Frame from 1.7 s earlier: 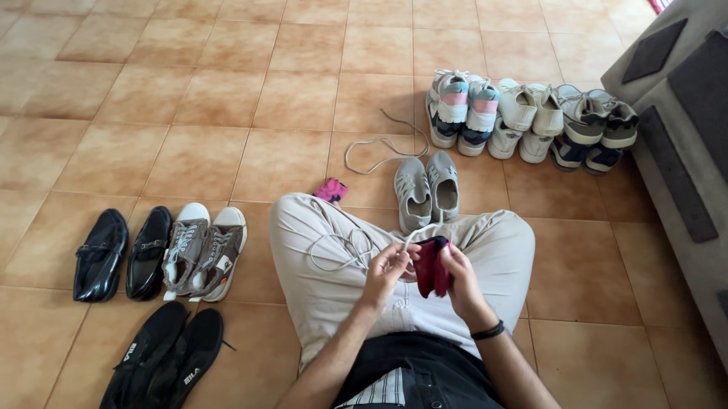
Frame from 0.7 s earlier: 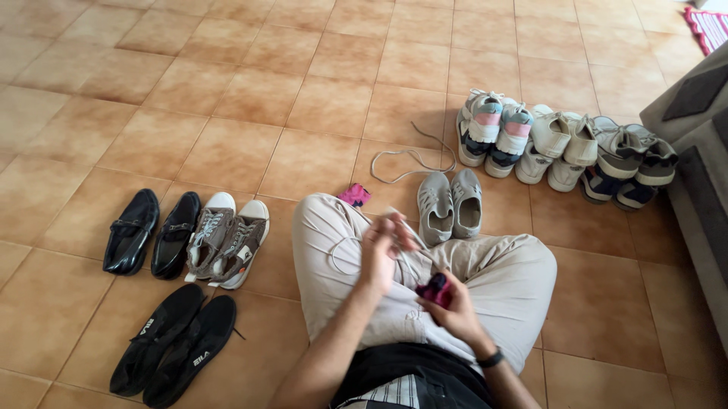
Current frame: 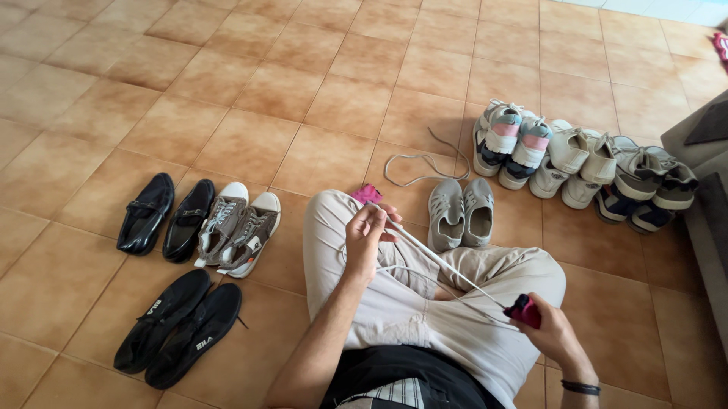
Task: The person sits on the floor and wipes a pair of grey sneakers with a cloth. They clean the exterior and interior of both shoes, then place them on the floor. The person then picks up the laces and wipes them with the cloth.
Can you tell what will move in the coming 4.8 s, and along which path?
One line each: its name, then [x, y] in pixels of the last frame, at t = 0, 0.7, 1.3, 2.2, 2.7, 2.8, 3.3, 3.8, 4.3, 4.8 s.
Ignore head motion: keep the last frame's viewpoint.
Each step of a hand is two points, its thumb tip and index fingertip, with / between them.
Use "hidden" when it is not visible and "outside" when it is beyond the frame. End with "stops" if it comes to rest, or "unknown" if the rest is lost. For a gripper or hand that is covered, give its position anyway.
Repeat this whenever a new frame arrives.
dark pink and black cloth: [524, 310] [471, 250] [447, 276] [509, 277] [466, 265] [465, 263] [517, 256] [648, 284] [505, 270] [516, 271]
grey shoelace: [415, 256] [380, 254] [366, 250] [402, 235] [430, 261] [449, 258] [440, 244] [427, 231] [361, 249] [367, 249]
left hand: [383, 211]/[393, 212] [454, 257]/[454, 252] [447, 253]/[453, 246] [304, 183]/[302, 184] [423, 247]/[429, 218] [457, 266]/[454, 252] [404, 245]/[410, 244] [322, 211]/[323, 214] [457, 276]/[464, 237] [462, 274]/[471, 260]
right hand: [512, 321]/[525, 304] [478, 249]/[471, 228] [457, 262]/[446, 247] [514, 273]/[508, 267] [472, 263]/[470, 255] [469, 261]/[466, 254] [519, 255]/[519, 250] [659, 281]/[656, 284] [509, 273]/[508, 273] [528, 271]/[521, 266]

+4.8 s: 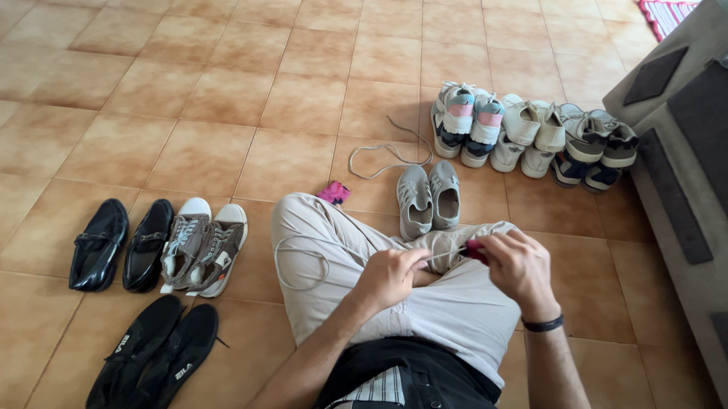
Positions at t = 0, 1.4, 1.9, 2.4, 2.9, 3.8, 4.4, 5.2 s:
dark pink and black cloth: [475, 251] [437, 263] [437, 274] [439, 280] [429, 281] [438, 293] [440, 280] [494, 293]
grey shoelace: [328, 252] [322, 259] [325, 262] [324, 266] [320, 264] [371, 226] [378, 308] [368, 246]
left hand: [425, 262]/[431, 247] [419, 283]/[426, 265] [431, 244]/[427, 237] [431, 248]/[427, 242] [426, 252]/[420, 246] [346, 202]/[341, 198] [400, 255]/[404, 238] [339, 203]/[341, 180]
right hand: [487, 250]/[480, 245] [432, 257]/[430, 247] [434, 267]/[429, 256] [452, 259]/[425, 260] [448, 263]/[427, 257] [433, 284]/[435, 293] [434, 275]/[434, 280] [483, 288]/[484, 294]

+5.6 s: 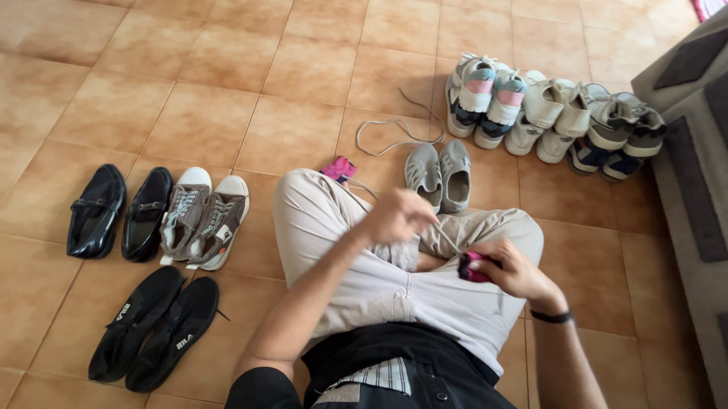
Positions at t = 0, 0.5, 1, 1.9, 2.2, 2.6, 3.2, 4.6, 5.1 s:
dark pink and black cloth: [473, 267] [499, 260] [468, 222] [467, 204] [462, 209] [413, 235] [494, 250] [451, 219] [457, 248]
grey shoelace: [444, 236] [322, 135] [335, 79] [395, 170] stops
grey shoelace: [400, 124] [400, 124] [400, 124] [396, 124] [406, 135] [393, 193] [413, 200] [464, 187] [409, 182]
left hand: [428, 221]/[434, 220] [278, 117]/[288, 133] [374, 119]/[379, 133] [380, 158]/[380, 149] [390, 145]/[391, 139] [389, 166]/[399, 164] [348, 156]/[358, 157] [459, 185]/[454, 184] [371, 132]/[366, 132]
right hand: [473, 264]/[470, 265] [496, 256]/[496, 259] [468, 212]/[467, 211] [466, 198]/[471, 198] [463, 200]/[464, 199] [411, 222]/[402, 226] [491, 243]/[489, 249] [450, 198]/[441, 195] [455, 232]/[450, 244]

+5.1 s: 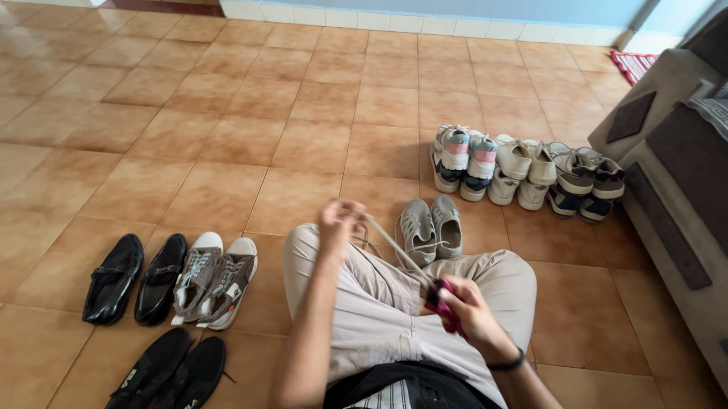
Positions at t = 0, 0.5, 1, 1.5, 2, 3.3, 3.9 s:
dark pink and black cloth: [445, 306] [440, 299] [452, 303] [499, 320] [457, 304] [489, 304] [453, 282]
grey shoelace: [396, 248] [415, 323] [425, 291] [402, 267] [441, 292] [397, 246] [404, 254]
left hand: [359, 206]/[354, 207] [336, 216]/[356, 222] [415, 276]/[409, 275] [303, 215]/[302, 218] [439, 295]/[426, 291] [426, 285]/[426, 284] [438, 273]/[437, 272]
right hand: [440, 291]/[438, 302] [432, 290]/[433, 298] [445, 300]/[449, 306] [491, 320]/[504, 327] [450, 303]/[455, 308] [488, 301]/[488, 299] [474, 273]/[453, 260]

